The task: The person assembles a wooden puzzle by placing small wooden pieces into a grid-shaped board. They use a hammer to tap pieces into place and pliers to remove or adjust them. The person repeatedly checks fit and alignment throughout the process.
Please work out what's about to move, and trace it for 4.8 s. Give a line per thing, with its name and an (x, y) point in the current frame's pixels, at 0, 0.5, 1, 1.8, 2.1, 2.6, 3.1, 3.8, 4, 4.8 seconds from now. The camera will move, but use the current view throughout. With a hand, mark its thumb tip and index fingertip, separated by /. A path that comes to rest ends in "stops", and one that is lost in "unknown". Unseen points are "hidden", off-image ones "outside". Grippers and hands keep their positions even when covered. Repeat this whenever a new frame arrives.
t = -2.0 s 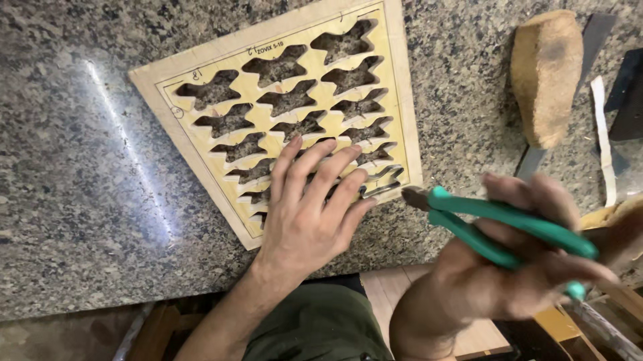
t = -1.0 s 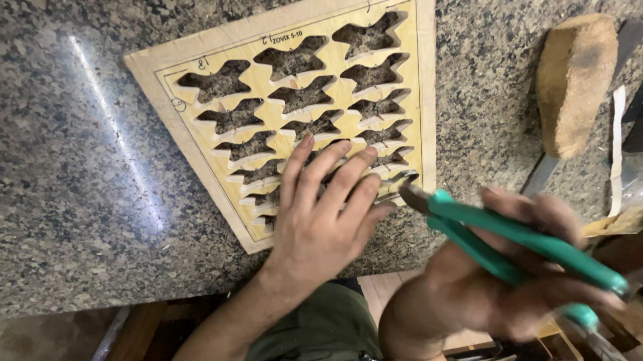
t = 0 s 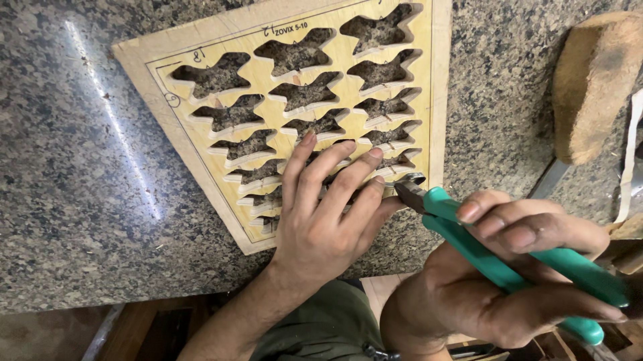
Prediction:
green-handled cutting pliers: (494, 249) (488, 250) (473, 229) (547, 222) (553, 244) (519, 269) (500, 259) (551, 264) (514, 255) (495, 251)
left hand: (399, 208)/(378, 184) (397, 209)/(375, 186) (398, 220)/(367, 200) (401, 225)/(374, 197) (405, 217)/(380, 194) (410, 220)/(380, 193) (407, 218)/(389, 185) stops
right hand: (589, 316)/(524, 250) (613, 334)/(560, 256) (614, 205)/(528, 201) outside outside (631, 349)/outside (605, 324)/(595, 265) outside/(639, 278) outside/(599, 262) (617, 318)/outside

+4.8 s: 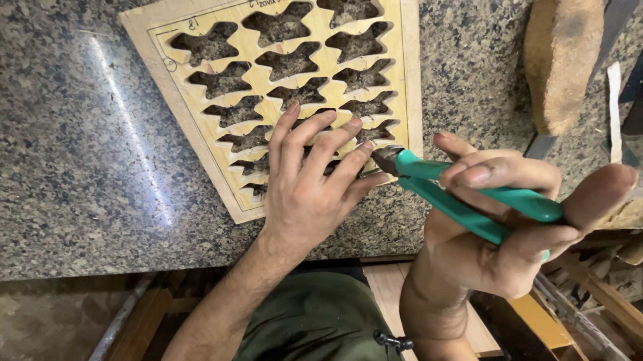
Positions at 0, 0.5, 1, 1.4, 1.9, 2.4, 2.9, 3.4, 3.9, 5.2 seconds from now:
green-handled cutting pliers: (462, 196) (460, 185) (459, 195) (530, 200) (496, 197) (508, 230) (518, 264) (517, 254) (480, 248) (495, 253)
left hand: (384, 179)/(364, 148) (385, 177)/(367, 145) (385, 173)/(367, 145) (384, 179)/(364, 148) (382, 175)/(366, 144) (381, 176)/(369, 146) (385, 174)/(372, 155) (379, 170)/(373, 153) (387, 166)/(372, 141) (383, 171)/(374, 147)
right hand: (573, 243)/(637, 176) (555, 226)/(593, 150) (590, 261)/(500, 207) outside (570, 225)/(597, 146) (558, 259)/(573, 197) (530, 282)/(533, 227) (531, 274)/(536, 217) (512, 289)/(531, 259) (514, 287)/(517, 234)

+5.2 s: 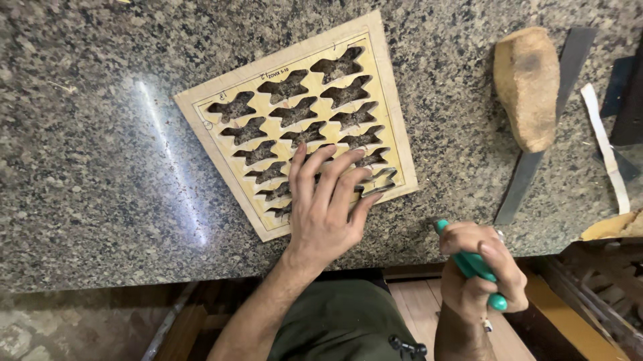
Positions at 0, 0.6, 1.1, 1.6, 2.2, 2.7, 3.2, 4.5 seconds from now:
green-handled cutting pliers: (469, 263) (473, 268) (467, 263) (468, 217) (449, 195) (455, 189) (462, 180) (432, 200)
left hand: (375, 195)/(364, 175) (377, 197)/(366, 183) (377, 201)/(362, 180) (376, 233)/(375, 214) (350, 238)/(378, 229) (250, 165)/(247, 132) (311, 206)/(314, 190) (372, 206)/(360, 164)
right hand: (487, 293)/(486, 245) (482, 278)/(482, 234) (485, 248)/(484, 212) (484, 175)/(492, 155) (465, 189)/(482, 180) (458, 193)/(486, 181) (438, 186)/(491, 167) (468, 209)/(496, 147)

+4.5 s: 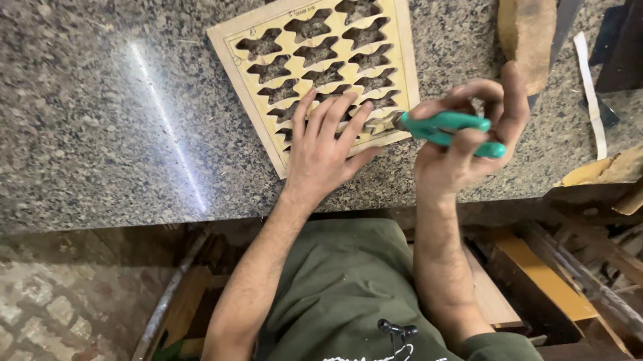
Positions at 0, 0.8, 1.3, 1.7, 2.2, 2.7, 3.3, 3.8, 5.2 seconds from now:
green-handled cutting pliers: (440, 128) (437, 113) (438, 110) (433, 103) (436, 101) (432, 100) (431, 100) (428, 100) (483, 124)
right hand: (477, 132)/(506, 69) (483, 101)/(519, 58) (479, 93)/(513, 54) (475, 85)/(476, 59) (479, 79)/(487, 53) (470, 80)/(479, 52) (468, 81)/(474, 57) (466, 74)/(460, 60) (538, 109)/(516, 72)

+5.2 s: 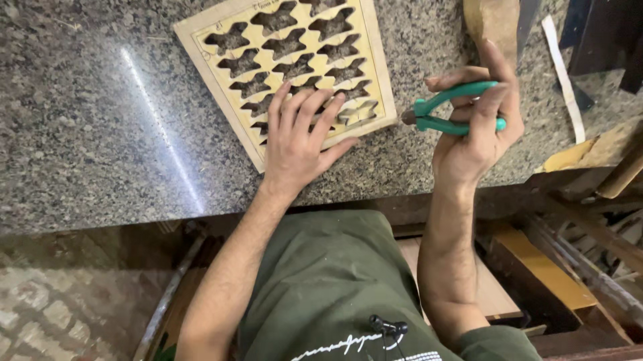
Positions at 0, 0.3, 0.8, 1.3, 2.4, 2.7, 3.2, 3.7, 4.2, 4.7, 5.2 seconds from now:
green-handled cutting pliers: (449, 110) (448, 133) (431, 135) (429, 143) (416, 129) (423, 128) (419, 115) stops
butterfly-shaped wooden piece: hidden hidden hidden outside outside (90, 3) (124, 135) (258, 148) (404, 107) (411, 84) (409, 83)
long bent dark metal strip: hidden hidden hidden hidden outside outside outside outside outside (164, 69) (311, 142)
small bent dark metal piece: hidden hidden hidden hidden outside outside (40, 27) stops
left hand: (356, 144)/(339, 98) (357, 146)/(342, 102) (364, 140)/(352, 106) (365, 141)/(358, 121) outside (124, 5)/outside (101, 120)/(91, 82) (257, 136)/(255, 114) (126, 2)/outside (177, 86)/(159, 59) (292, 156)/(294, 129)
right hand: (500, 94)/(479, 58) (471, 112)/(457, 78) (462, 86)/(441, 77) (452, 87)/(435, 82) (429, 107)/(435, 96) (432, 107)/(439, 96) (278, 143)/(277, 114) (271, 159)/(274, 128) (407, 109)/(412, 87) (409, 95)/(427, 69) (340, 155)/(346, 121)

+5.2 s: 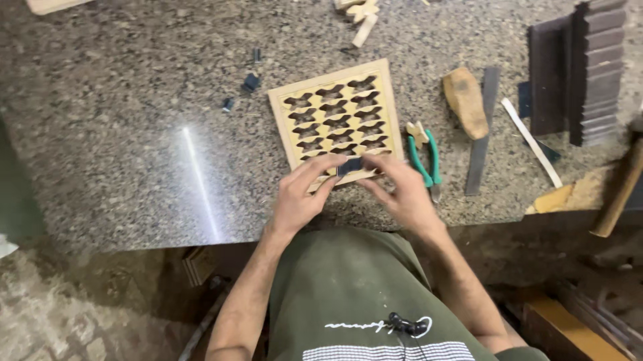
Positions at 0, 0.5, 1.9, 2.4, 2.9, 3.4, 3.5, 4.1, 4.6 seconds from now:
butterfly-shaped wooden piece: (417, 132) (417, 132) (417, 132) (417, 132) (417, 132) (417, 132) (417, 132) (407, 145) (397, 158)
long bent dark metal strip: (350, 166) (361, 185) (376, 143) (365, 146) (362, 150) (360, 153) (358, 154) (363, 151) (363, 151)
left hand: (335, 180)/(339, 160) (354, 185)/(367, 165) (362, 175)/(364, 152) (334, 158)/(337, 147) (359, 154)/(359, 142) (345, 152)/(356, 145) (343, 153)/(355, 145) (350, 159)/(356, 144) (329, 158)/(333, 148)
right hand: (366, 184)/(370, 160) (365, 198)/(370, 188) (384, 155)/(383, 143) (387, 155)/(372, 141) (382, 155)/(372, 140) (382, 161)/(370, 142) (381, 161)/(369, 143) (406, 147)/(417, 123) (399, 162)/(403, 136)

